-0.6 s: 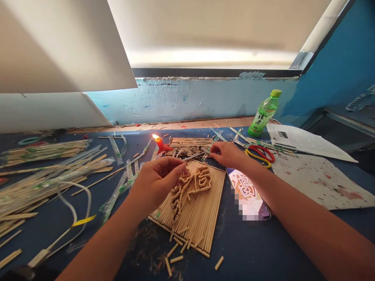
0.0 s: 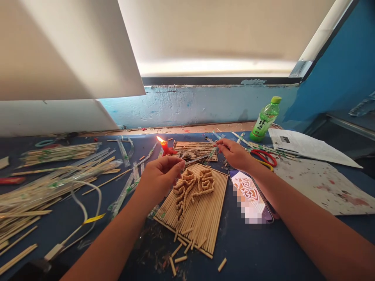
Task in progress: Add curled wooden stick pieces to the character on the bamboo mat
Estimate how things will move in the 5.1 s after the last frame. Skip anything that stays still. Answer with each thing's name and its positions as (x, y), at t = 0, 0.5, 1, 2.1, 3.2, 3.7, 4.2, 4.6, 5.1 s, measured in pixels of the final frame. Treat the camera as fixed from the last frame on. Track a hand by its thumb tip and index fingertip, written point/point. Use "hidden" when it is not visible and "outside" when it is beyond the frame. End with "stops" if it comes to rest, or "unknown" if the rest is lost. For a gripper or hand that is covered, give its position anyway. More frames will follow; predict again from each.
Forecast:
translucent glue stick: (212, 143) (200, 155) (194, 159) (195, 160) (169, 141) (169, 141) (169, 140) (171, 141) (187, 143)
short wooden stick piece: (183, 162) (181, 160) (180, 161) (175, 158) (139, 144) (139, 145) (140, 146) (141, 146) (154, 150)
left hand: (187, 164)/(186, 166) (184, 162)/(182, 161) (184, 165)/(181, 164) (178, 157)/(177, 156) (138, 144)/(137, 150) (139, 145)/(138, 151) (139, 145)/(139, 151) (141, 145)/(141, 150) (157, 149)/(156, 148)
right hand: (219, 147)/(215, 147) (208, 159)/(205, 159) (204, 165)/(199, 165) (204, 165)/(200, 167) (177, 142)/(174, 142) (177, 142)/(175, 143) (176, 142)/(174, 143) (179, 143)/(177, 143) (193, 148)/(191, 148)

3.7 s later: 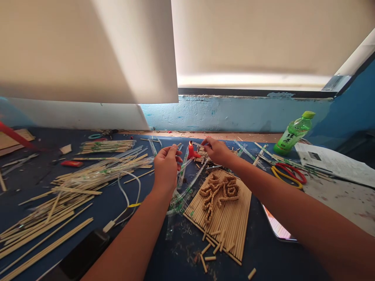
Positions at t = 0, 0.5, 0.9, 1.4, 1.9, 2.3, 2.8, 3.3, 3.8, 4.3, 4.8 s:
translucent glue stick: (198, 144) (198, 144) (199, 145) (216, 148) (224, 164) (224, 165) (229, 161) (227, 164) (236, 156) (237, 161) (240, 169)
short wooden stick piece: (179, 146) (179, 147) (180, 147) (191, 152) (209, 163) (209, 165) (209, 166) (210, 164) (210, 166) (215, 166) (218, 171)
left hand: (180, 146)/(177, 151) (180, 146)/(177, 151) (181, 146)/(178, 151) (193, 151)/(191, 150) (211, 159)/(208, 157) (212, 160)/(210, 158) (212, 161)/(210, 159) (212, 159)/(210, 159) (214, 162)/(212, 163) (218, 168)/(215, 167) (222, 174)/(219, 174)
right hand: (205, 147)/(202, 147) (205, 146)/(202, 147) (207, 147)/(204, 148) (221, 153)/(218, 154) (234, 169)/(229, 169) (233, 171)/(228, 170) (236, 165)/(231, 167) (234, 169)/(229, 172) (243, 161)/(234, 164) (238, 161)/(237, 163) (243, 169)/(242, 163)

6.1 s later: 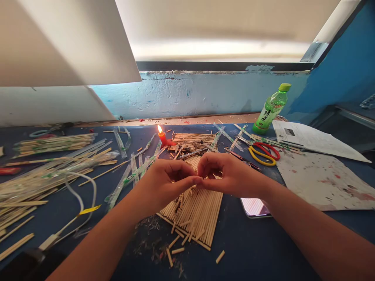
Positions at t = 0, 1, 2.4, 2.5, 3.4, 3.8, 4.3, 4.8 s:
short wooden stick piece: (198, 180) (192, 193) stops
left hand: (201, 180)/(199, 182) (185, 157)/(185, 168) (186, 158)/(186, 170) (186, 158)/(186, 169) (187, 158)/(186, 169) (187, 157)/(186, 169) (182, 152)/(183, 165) (184, 152)/(184, 167)
right hand: (200, 187)/(201, 179) (196, 199)/(195, 203) (193, 197)/(193, 204) (193, 197)/(193, 203) (194, 197)/(192, 203) (208, 171)/(203, 168) (218, 177)/(215, 175) (197, 238)/(202, 236)

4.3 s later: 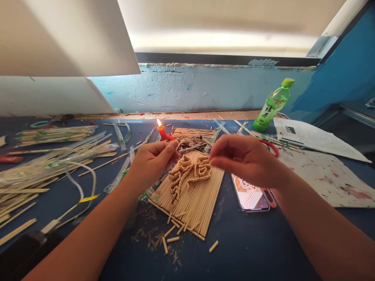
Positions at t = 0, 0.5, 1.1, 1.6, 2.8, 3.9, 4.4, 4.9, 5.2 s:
translucent glue stick: hidden hidden hidden hidden (209, 144) (167, 125) stops
left hand: (179, 145)/(180, 158) (181, 145)/(180, 160) (181, 145)/(179, 162) (175, 145)/(175, 163) (184, 154)/(184, 154) (183, 155)/(181, 157) (182, 155)/(184, 154) (180, 151)/(180, 151) (179, 148)/(179, 148)
right hand: (212, 169)/(210, 167) (192, 228)/(196, 227) (199, 226)/(193, 227) (200, 216)/(198, 216) (215, 148)/(216, 147) (177, 129)/(175, 130) stops

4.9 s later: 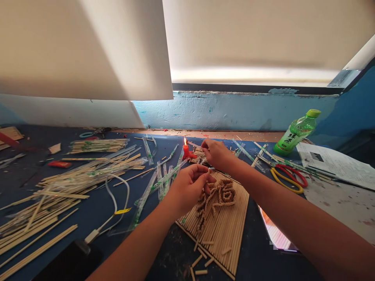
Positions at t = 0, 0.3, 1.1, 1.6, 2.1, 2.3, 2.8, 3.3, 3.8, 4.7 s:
translucent glue stick: (195, 146) (196, 145) (204, 146) (218, 172) (219, 172) (218, 172) (231, 159) (234, 168) (232, 168) hidden
short wooden stick piece: (210, 171) (209, 170) (201, 164) (201, 166) (205, 164) (204, 165) (203, 162) (205, 166) (208, 170) (219, 180)
left hand: (212, 174)/(210, 174) (212, 172)/(210, 171) (205, 165)/(202, 166) (204, 161)/(201, 159) (207, 165)/(204, 163) (206, 165)/(204, 163) (205, 163)/(202, 164) (208, 166)/(205, 166) (212, 168)/(208, 170) (223, 184)/(220, 184)
right hand: (205, 149)/(202, 150) (205, 150)/(202, 150) (213, 150)/(209, 153) (228, 178)/(226, 185) (228, 177)/(226, 183) (228, 177)/(225, 184) (236, 164)/(232, 170) (237, 167)/(238, 169) (235, 170)/(237, 170) (223, 186)/(222, 178)

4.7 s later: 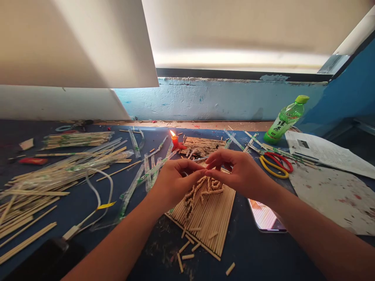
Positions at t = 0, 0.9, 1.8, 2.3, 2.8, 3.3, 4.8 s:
short wooden stick piece: (204, 169) (199, 200) (196, 202) stops
left hand: (209, 173)/(206, 173) (206, 166)/(203, 175) (204, 166)/(205, 177) (204, 167)/(204, 179) (205, 167)/(207, 179) (205, 166)/(206, 179) (203, 163)/(205, 177)
right hand: (207, 175)/(207, 167) (208, 205)/(206, 209) (206, 209)/(201, 211) (205, 208)/(199, 212) (206, 206)/(199, 209) (207, 206)/(201, 211) (218, 241)/(217, 236)

